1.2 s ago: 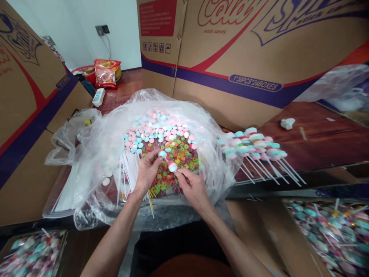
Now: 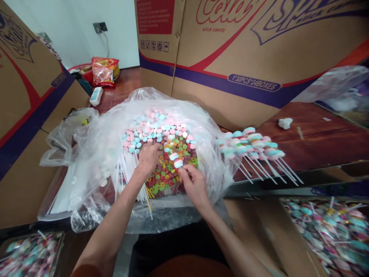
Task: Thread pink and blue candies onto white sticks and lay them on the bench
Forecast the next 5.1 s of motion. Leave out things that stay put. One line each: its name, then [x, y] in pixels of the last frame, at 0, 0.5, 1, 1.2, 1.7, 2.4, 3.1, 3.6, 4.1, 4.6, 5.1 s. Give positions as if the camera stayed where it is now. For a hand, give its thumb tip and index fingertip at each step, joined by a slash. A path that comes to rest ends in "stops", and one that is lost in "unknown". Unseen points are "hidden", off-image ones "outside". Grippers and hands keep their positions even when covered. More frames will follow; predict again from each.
white stick with pastel candies: [178, 164] [177, 163] [174, 163] [173, 163] [171, 165] [171, 167] [170, 169] [177, 163] [176, 164] [171, 168] [172, 168]
blue and pink round candy: [174, 157] [172, 156] [169, 155] [167, 156] [166, 158] [165, 162] [164, 163] [172, 157] [171, 158] [165, 161] [165, 161]
blue and pink round candy: hidden hidden hidden hidden hidden hidden hidden hidden [160, 134] [157, 151] [155, 154]
left hand: [157, 151]/[163, 147] [155, 147]/[160, 147] [164, 150]/[164, 147] [163, 152]/[163, 148] [163, 154]/[159, 151] [160, 158]/[161, 157] [162, 160]/[159, 153] [164, 144]/[163, 143] [160, 138]/[163, 131] [159, 151]/[158, 149] [158, 158]/[156, 151]
right hand: [181, 168]/[182, 177] [179, 169]/[179, 177] [177, 168]/[175, 174] [177, 169]/[172, 172] [176, 171]/[171, 172] [177, 173]/[171, 174] [176, 174]/[172, 180] [180, 170]/[179, 178] [179, 170]/[177, 177] [175, 172]/[174, 178] [175, 173]/[173, 179]

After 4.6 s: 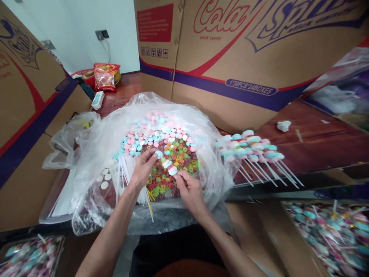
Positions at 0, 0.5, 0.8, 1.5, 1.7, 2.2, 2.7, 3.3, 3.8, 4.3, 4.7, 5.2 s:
white stick with pastel candies: [172, 171] [173, 171] [171, 174] [170, 172] [169, 172] [169, 172] [172, 171] [244, 142] stops
white stick with pastel candies: hidden hidden hidden hidden hidden hidden hidden hidden hidden [169, 177] [185, 173] [184, 172]
blue and pink round candy: [167, 164] [166, 164] [164, 167] [165, 166] [164, 165] [164, 166] [170, 166] [239, 137] [238, 138] hidden hidden hidden
blue and pink round candy: [159, 154] [157, 157] [155, 157] [158, 158] [159, 158] [160, 160] [166, 162] [235, 132] [232, 133] hidden hidden hidden
left hand: [160, 154]/[160, 152] [159, 161]/[157, 154] [157, 159]/[156, 154] [156, 162]/[159, 156] [157, 162]/[160, 156] [158, 163]/[163, 156] [164, 164]/[165, 159] [138, 165]/[139, 161] [132, 169]/[132, 166] [152, 155]/[156, 157] [167, 153]/[167, 152] [154, 146]/[158, 142]
right hand: [176, 175]/[175, 182] [176, 177]/[174, 182] [175, 178]/[173, 183] [174, 177]/[174, 185] [173, 177]/[173, 185] [173, 176]/[172, 184] [176, 174]/[175, 184] [252, 149]/[250, 153] [145, 180]/[140, 179] [167, 168]/[165, 166] [184, 169]/[183, 168] [182, 170]/[180, 170]

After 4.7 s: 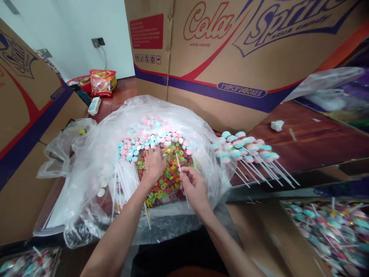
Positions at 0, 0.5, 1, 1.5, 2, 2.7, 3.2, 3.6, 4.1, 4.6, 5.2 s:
white stick with pastel candies: [182, 177] [180, 176] [177, 172] [166, 176] [163, 177] [182, 170] [179, 171] [170, 173] [166, 174] [165, 177] [166, 177]
blue and pink round candy: hidden [153, 148] [157, 152] [155, 160] [159, 168] [182, 169] [178, 170] [170, 172] [165, 173] [165, 176] [166, 177]
left hand: [163, 157]/[163, 156] [151, 150]/[154, 147] [156, 155]/[159, 149] [156, 162]/[157, 156] [156, 171]/[162, 165] [168, 162]/[175, 159] [167, 162]/[169, 166] [164, 162]/[163, 159] [157, 160]/[157, 158] [160, 166]/[160, 162] [166, 173]/[164, 168]
right hand: [180, 173]/[179, 172] [179, 174]/[177, 174] [176, 174]/[173, 175] [168, 177]/[160, 174] [163, 179]/[159, 183] [184, 174]/[182, 182] [180, 176]/[179, 182] [173, 179]/[172, 186] [168, 179]/[167, 186] [168, 182]/[168, 190] [167, 181]/[168, 191]

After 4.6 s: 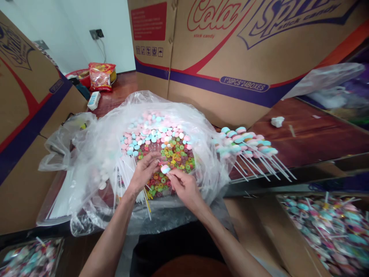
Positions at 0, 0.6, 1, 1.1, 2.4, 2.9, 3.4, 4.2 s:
white stick with pastel candies: [165, 170] [167, 171] [175, 162] [176, 165] [173, 166] [170, 165] stops
blue and pink round candy: [165, 169] [167, 171] [175, 162] [175, 165] [172, 166] [169, 164] stops
blue and pink round candy: hidden hidden hidden hidden hidden [159, 150] [160, 154] [164, 162]
left hand: [161, 159]/[161, 156] [167, 166]/[165, 162] [156, 146]/[158, 145] [152, 143]/[156, 140] [152, 139]/[157, 132] [161, 155]/[161, 148] [159, 158]/[162, 151] [160, 165]/[167, 158]
right hand: [169, 175]/[168, 183] [168, 174]/[169, 183] [176, 167]/[177, 177] [177, 168]/[178, 178] [175, 170]/[175, 178] [173, 170]/[171, 176] stops

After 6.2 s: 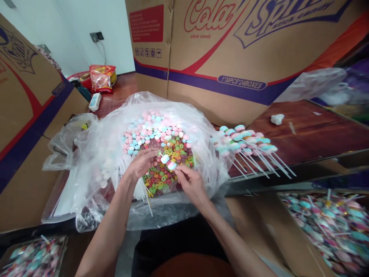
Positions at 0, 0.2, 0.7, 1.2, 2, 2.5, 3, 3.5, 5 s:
left hand: [160, 152]/[160, 152] [158, 153]/[158, 153] [159, 162]/[159, 160] [167, 157]/[165, 163] [148, 143]/[151, 141] [150, 148]/[155, 144] [154, 150]/[159, 147] [145, 152]/[151, 147] [154, 151]/[154, 149]

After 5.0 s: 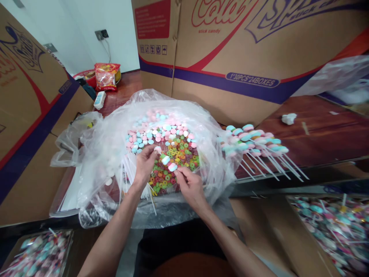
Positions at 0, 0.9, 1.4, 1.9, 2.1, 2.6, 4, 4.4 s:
white stick with pastel candies: [172, 167] [174, 166] [177, 166] [180, 166] [193, 168] [342, 140] [256, 140] [256, 140]
plain white stick: hidden hidden hidden hidden hidden hidden [145, 164] [176, 185]
blue and pink round candy: [172, 167] [173, 167] [176, 166] [179, 166] [189, 168] [309, 144] hidden hidden
blue and pink round candy: [166, 160] [168, 160] [172, 161] [173, 160] [182, 162] [301, 133] hidden hidden
pink and white round candy: [157, 150] [163, 152] [168, 155] [168, 153] [177, 154] [295, 123] hidden hidden
left hand: [159, 150]/[159, 148] [161, 155]/[164, 151] [167, 157]/[167, 153] [169, 156]/[168, 147] [174, 158]/[174, 151] [172, 160]/[168, 156] [164, 217]/[150, 188] [146, 182]/[142, 169]
right hand: [176, 172]/[174, 176] [177, 170]/[175, 177] [179, 170]/[177, 177] [186, 171]/[181, 175] [193, 173]/[187, 178] [314, 154]/[296, 156] [148, 170]/[148, 175] [172, 184]/[173, 186]

